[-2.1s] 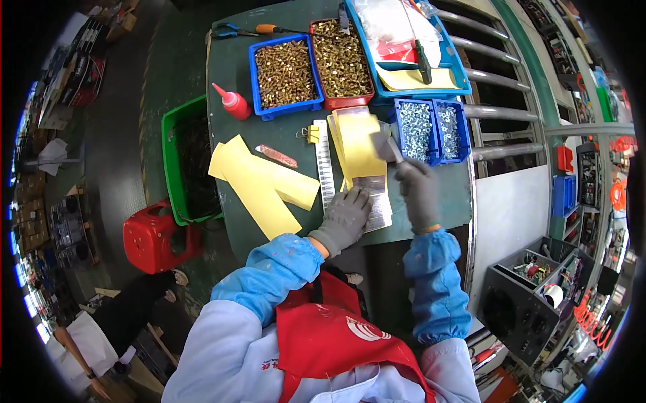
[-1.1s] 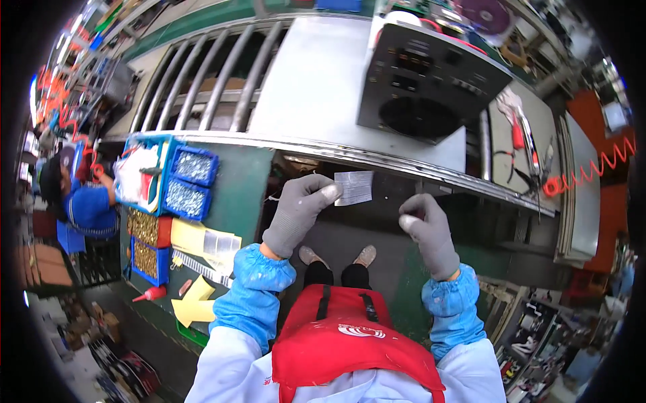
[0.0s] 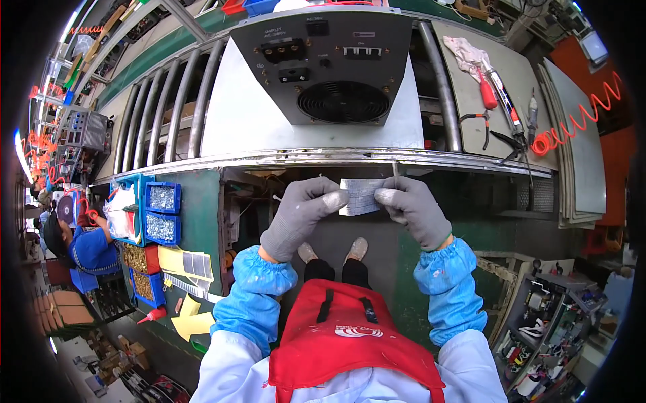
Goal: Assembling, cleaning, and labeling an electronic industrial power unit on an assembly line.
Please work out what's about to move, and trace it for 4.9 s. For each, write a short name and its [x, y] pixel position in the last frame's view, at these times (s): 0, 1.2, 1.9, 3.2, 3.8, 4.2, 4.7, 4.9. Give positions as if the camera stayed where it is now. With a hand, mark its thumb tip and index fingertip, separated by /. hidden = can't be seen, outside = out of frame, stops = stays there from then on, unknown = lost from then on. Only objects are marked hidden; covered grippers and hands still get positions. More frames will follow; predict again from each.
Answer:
silver rectangular label sticker: [361, 196] [364, 77] [365, 69] stops
thin metal blade: [396, 169] hidden hidden [432, 84] [401, 87] [323, 180] [350, 275] [290, 281]
left hand: [344, 198]/[343, 201] [345, 79]/[340, 78] [348, 73]/[341, 69] [299, 89]/[318, 77] [325, 24]/outside [330, 28]/outside [286, 317]/[285, 316] [267, 367]/[267, 368]
right hand: [380, 195]/[376, 194] [385, 83]/[390, 78] [390, 73]/[395, 65] [417, 86]/[412, 87] [411, 111]/[404, 97] [340, 194]/[332, 178] [360, 283]/[357, 277] [300, 282]/[299, 276]

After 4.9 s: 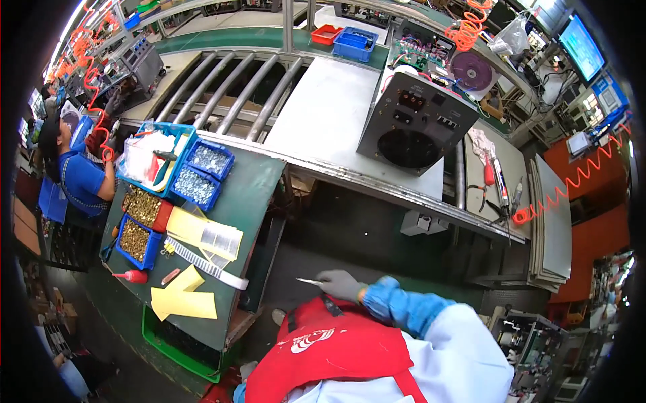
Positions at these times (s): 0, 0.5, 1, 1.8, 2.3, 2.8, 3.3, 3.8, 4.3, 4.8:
thin metal blade: [309, 282] [224, 257] hidden hidden hidden hidden hidden hidden hidden hidden
black cable with pink ring terminals: hidden hidden [204, 370] [212, 359] [166, 374] outside outside outside [521, 232] [497, 182]
left hand: [231, 379]/[230, 380] [256, 345]/[256, 343] [283, 377]/[287, 376] [233, 357]/[247, 363] [191, 363]/[194, 359] outside [177, 393]/[179, 377] [434, 353]/[445, 333] [473, 238]/[459, 234] [462, 193]/[452, 195]
right hand: [321, 284]/[318, 280] [227, 261]/[225, 254] [203, 318]/[194, 315] [212, 318]/[208, 313] [210, 324]/[203, 320] [203, 323]/[198, 318] [255, 397]/[244, 384] [369, 297]/[344, 301] [447, 234]/[449, 229] [508, 192]/[525, 191]

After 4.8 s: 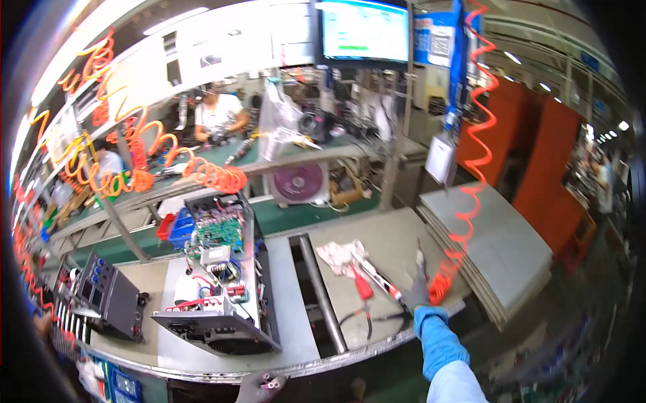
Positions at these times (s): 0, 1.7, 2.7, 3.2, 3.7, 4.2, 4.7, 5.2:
black cable with pink ring terminals: [270, 384] outside [129, 387] [111, 367] [116, 370] [146, 376] [162, 371] [149, 357]
pneumatic screwdriver with orange coiled hose: [421, 267] hidden outside [88, 369] [98, 379] hidden hidden [85, 372]
left hand: [282, 379]/[282, 379] outside [227, 394]/[242, 402] [199, 374]/[209, 386] [202, 376]/[216, 383] [198, 371]/[209, 385] [192, 339]/[205, 337] [195, 350]/[210, 351]
right hand: [402, 284]/[423, 264] outside outside/[241, 399] [197, 400]/[218, 382] [224, 397]/[202, 395] [200, 391]/[202, 389] outside/[222, 395] [205, 401]/[218, 379]

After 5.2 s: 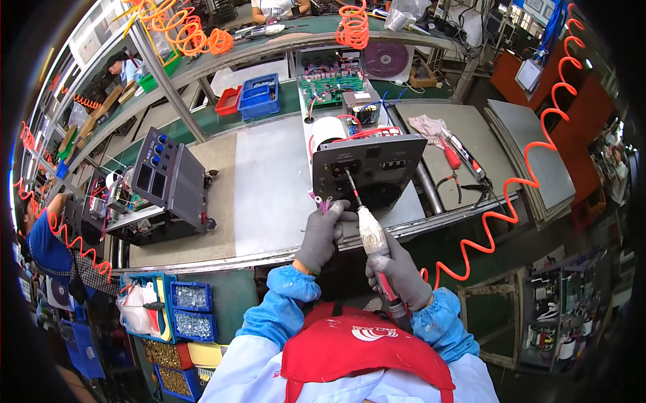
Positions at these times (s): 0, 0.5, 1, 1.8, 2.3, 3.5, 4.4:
black cable with pink ring terminals: [326, 210] [343, 215] [338, 214] [323, 234] [333, 222] [286, 257] [348, 230]
pneumatic screwdriver with orange coiled hose: [376, 247] [376, 249] [372, 249] [370, 248] [365, 248] [366, 279] [390, 255]
small brass screw: hidden hidden hidden hidden hidden [307, 199] [357, 177]
left hand: [339, 203]/[348, 205] [357, 208]/[365, 217] [349, 203]/[360, 212] [324, 197]/[334, 206] [350, 216]/[353, 234] [300, 211]/[312, 207] [366, 192]/[372, 194]
right hand: [373, 262]/[371, 233] [392, 243]/[368, 248] [374, 252]/[363, 243] [366, 261]/[364, 238] [375, 249]/[356, 249] [369, 305]/[355, 260] [389, 272]/[384, 243]

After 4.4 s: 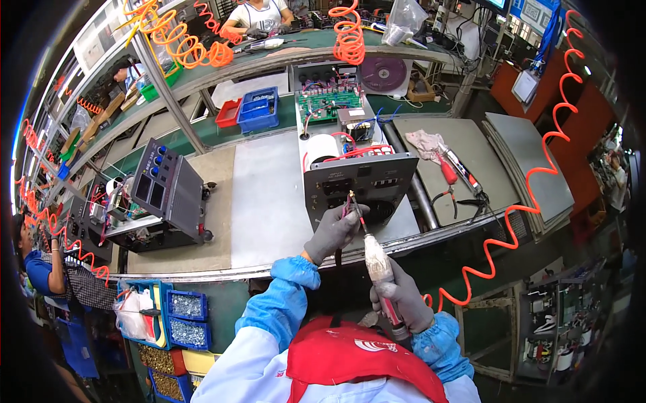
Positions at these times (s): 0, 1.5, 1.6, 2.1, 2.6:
pneumatic screwdriver with orange coiled hose: [380, 272] [377, 265] [375, 263] [370, 266] [362, 317]
small brass screw: [351, 193] [354, 186] [355, 186] [355, 188] [345, 181]
left hand: [358, 210]/[365, 211] [373, 306]/[377, 297] [377, 304]/[380, 293] [374, 302]/[378, 290] [311, 256]/[317, 262]
right hand: [378, 289]/[374, 260] [389, 267]/[370, 265] [385, 268]/[370, 265] [369, 273]/[364, 261] [360, 337]/[358, 307]

